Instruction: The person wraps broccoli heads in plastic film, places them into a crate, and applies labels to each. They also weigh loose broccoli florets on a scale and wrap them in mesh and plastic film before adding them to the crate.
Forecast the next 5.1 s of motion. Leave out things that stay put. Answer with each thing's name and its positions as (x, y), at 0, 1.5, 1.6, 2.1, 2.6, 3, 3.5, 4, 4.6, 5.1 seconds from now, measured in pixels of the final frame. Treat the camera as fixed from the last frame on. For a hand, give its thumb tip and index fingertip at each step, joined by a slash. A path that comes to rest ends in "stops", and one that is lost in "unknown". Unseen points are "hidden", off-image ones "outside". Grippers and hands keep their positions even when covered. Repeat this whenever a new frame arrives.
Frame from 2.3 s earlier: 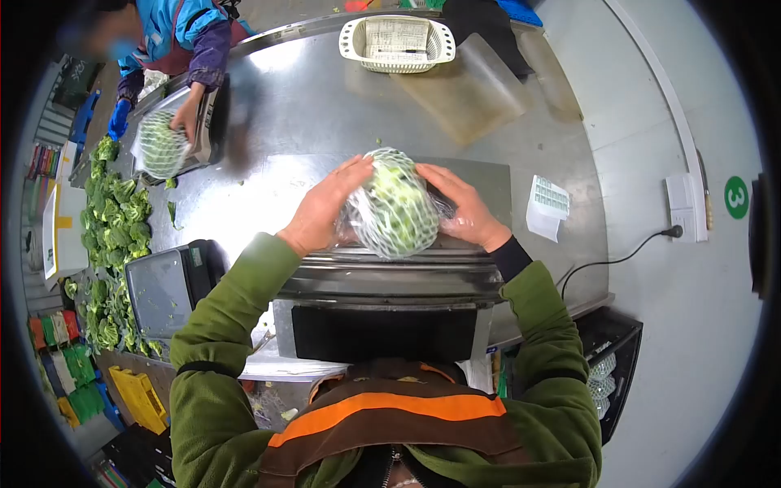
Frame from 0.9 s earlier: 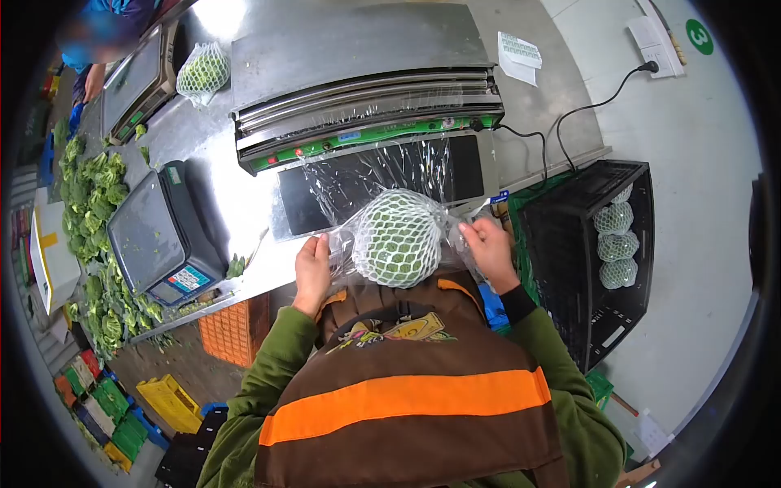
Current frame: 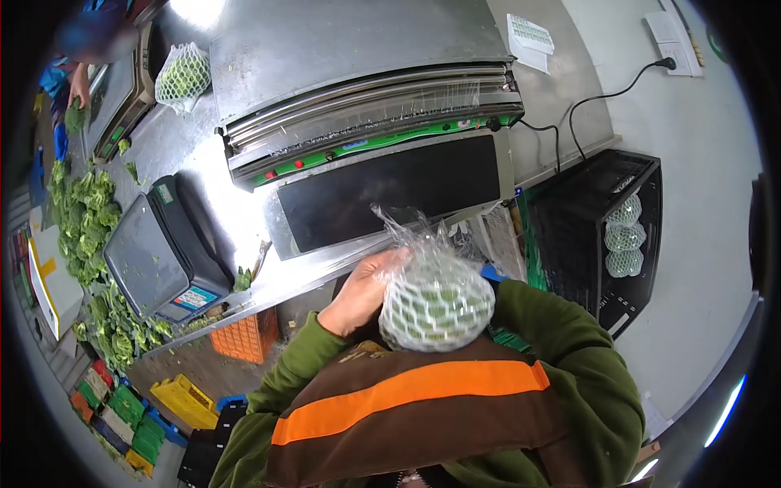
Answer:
broccoli in white foam net: (436, 300) (638, 301) (638, 296) (621, 284) (622, 284) (621, 281) (627, 273) hidden hidden hidden
broccoli in white foam net: (183, 77) (183, 77) (183, 77) (183, 77) (183, 77) (183, 77) (183, 77) (183, 77) (182, 75) outside
left hand: (404, 253)/(425, 256) (617, 308)/(625, 299) (613, 306)/(621, 299) (613, 303)/(617, 296) (632, 281)/(646, 286) (626, 272)/(643, 275) (659, 289)/(669, 281) (193, 130)/(187, 127) (159, 88)/(171, 87) outside
right hand: (416, 311)/(405, 312) (634, 301)/(644, 320) (634, 295)/(644, 314) (621, 281)/(625, 295) (621, 284)/(628, 294) (621, 281)/(627, 293) (637, 285)/(641, 285) outside (180, 80)/(175, 65) (300, 10)/outside

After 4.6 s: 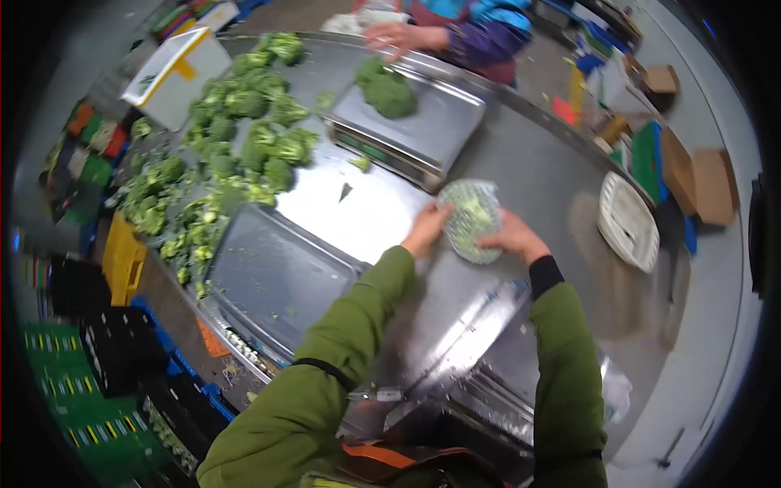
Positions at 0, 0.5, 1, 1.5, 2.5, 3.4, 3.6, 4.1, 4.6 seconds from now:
broccoli in white foam net: (471, 221) (605, 380) (583, 398) (583, 398) (570, 442) outside (455, 486) (439, 476) outside
clear plastic film: hidden hidden (524, 424) (537, 461) (543, 440) (501, 472) (487, 458) (476, 445) outside
left hand: (451, 202)/(448, 201) (613, 331)/(610, 319) (508, 367)/(504, 359) (487, 454)/(489, 450) (543, 466)/(567, 437) (439, 477)/(429, 482) (418, 461)/(409, 466) (448, 480)/(455, 479) outside
right hand: (476, 241)/(480, 208) (591, 412)/(608, 377) (581, 451)/(586, 447) (563, 478)/(563, 477) (559, 472)/(588, 435) outside outside (449, 475)/(443, 466) outside

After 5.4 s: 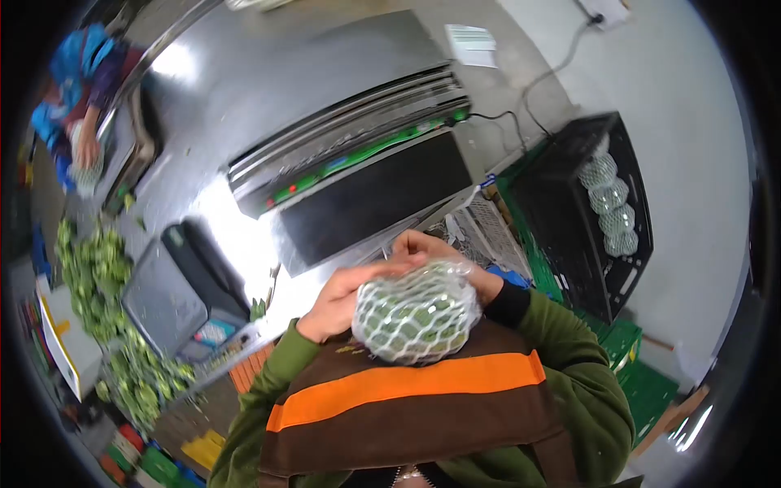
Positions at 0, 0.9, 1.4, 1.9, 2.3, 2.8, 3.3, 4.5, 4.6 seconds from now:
broccoli in white foam net: (415, 312) (628, 195) (557, 185) hidden hidden hidden hidden hidden hidden
broccoli in white foam net: (85, 165) (85, 165) (85, 165) (85, 165) (85, 165) (85, 165) (85, 165) (286, 74) (289, 69)
left hand: (382, 317)/(402, 265) (621, 182)/(613, 154) (549, 180)/(542, 175) (507, 179)/(500, 171) (302, 181)/(299, 173) (148, 242)/(150, 238) (90, 206)/(91, 220) (263, 112)/(267, 122) (233, 99)/(228, 103)
right hand: (398, 263)/(395, 259) (635, 191)/(621, 184) (564, 174)/(546, 185) (578, 173)/(558, 185) (583, 97)/(577, 93) (171, 136)/(171, 133) (129, 117)/(144, 113) (300, 44)/(294, 43) (286, 31)/(287, 21)

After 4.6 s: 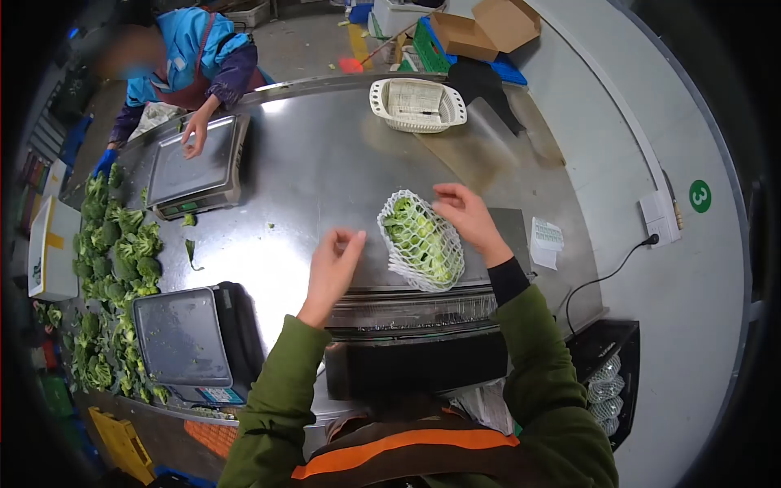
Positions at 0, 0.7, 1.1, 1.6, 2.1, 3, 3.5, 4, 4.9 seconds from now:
broccoli in white foam net: (421, 240) (420, 236) (422, 235) (429, 247) (435, 243) (433, 243) (433, 243) (445, 270) (440, 389)
clear plastic film: hidden hidden hidden hidden hidden (459, 321) (435, 250) (404, 291) (427, 355)
left hand: (365, 241)/(351, 233) (374, 200)/(380, 202) (410, 218)/(359, 200) (421, 263)/(415, 242) (416, 253)/(406, 240) (377, 350)/(375, 344) (375, 201)/(379, 189) (439, 291)/(437, 254) (410, 401)/(406, 410)
right hand: (436, 206)/(436, 190) (449, 177)/(439, 185) (446, 202)/(437, 200) (446, 229)/(442, 219) (466, 225)/(459, 225) (521, 323)/(523, 323) (468, 209)/(464, 200) (485, 277)/(480, 242) (489, 394)/(483, 397)

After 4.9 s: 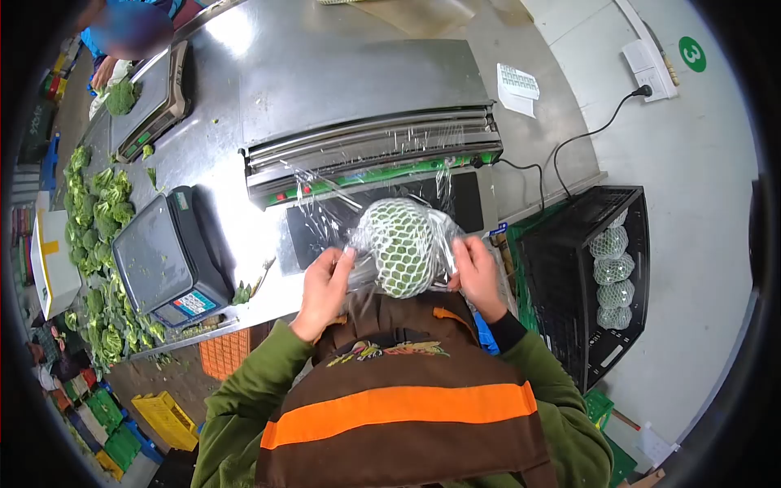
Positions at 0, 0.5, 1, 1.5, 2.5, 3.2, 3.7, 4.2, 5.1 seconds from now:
broccoli in white foam net: (400, 246) (409, 263) (420, 286) (420, 331) (467, 306) (587, 289) (570, 267) hidden hidden
clear plastic film: (366, 198) (390, 210) (379, 235) (395, 277) hidden hidden hidden hidden hidden
left hand: (353, 256)/(353, 272) (351, 271)/(355, 279) (386, 264)/(394, 253) (389, 305)/(408, 297) (456, 350)/(461, 305) (588, 292)/(586, 283) (548, 280)/(539, 273) (398, 318)/(396, 302) (245, 386)/(247, 381)
right hand: (456, 246)/(452, 253) (432, 256)/(431, 255) (413, 296)/(406, 299) (453, 207)/(430, 216) (477, 340)/(490, 295) (610, 286)/(593, 286) (592, 270)/(566, 275) (592, 282)/(597, 270) (276, 340)/(268, 315)

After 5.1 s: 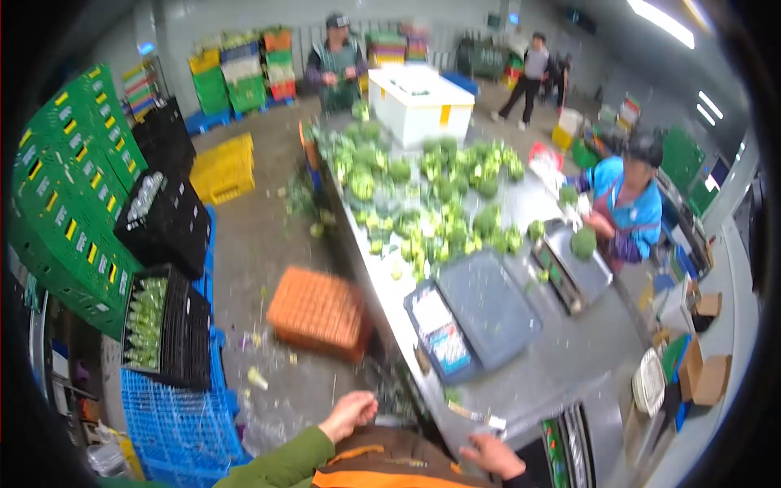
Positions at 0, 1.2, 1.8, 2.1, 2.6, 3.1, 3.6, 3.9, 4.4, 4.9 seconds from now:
bare broccoli head: hidden (458, 169) (458, 169) (461, 169) (478, 168) (510, 258) (513, 275) (510, 276) (503, 270) (494, 256)
left hand: (370, 397)/(373, 398) (461, 217)/(461, 220) (474, 177)/(474, 173) (466, 157)/(458, 149) (476, 166)/(473, 165) (507, 242)/(513, 234) (511, 275)/(522, 259) (504, 268)/(508, 256) (497, 252)/(496, 249) (485, 236)/(487, 234)
right hand: (461, 451)/(470, 437) (448, 310)/(452, 313) (475, 280)/(479, 279) (482, 272)/(487, 271) (480, 278)/(486, 280) (472, 296)/(480, 299) (497, 324)/(502, 325) (485, 311)/(493, 310) (451, 294)/(462, 295) (448, 257)/(456, 256)

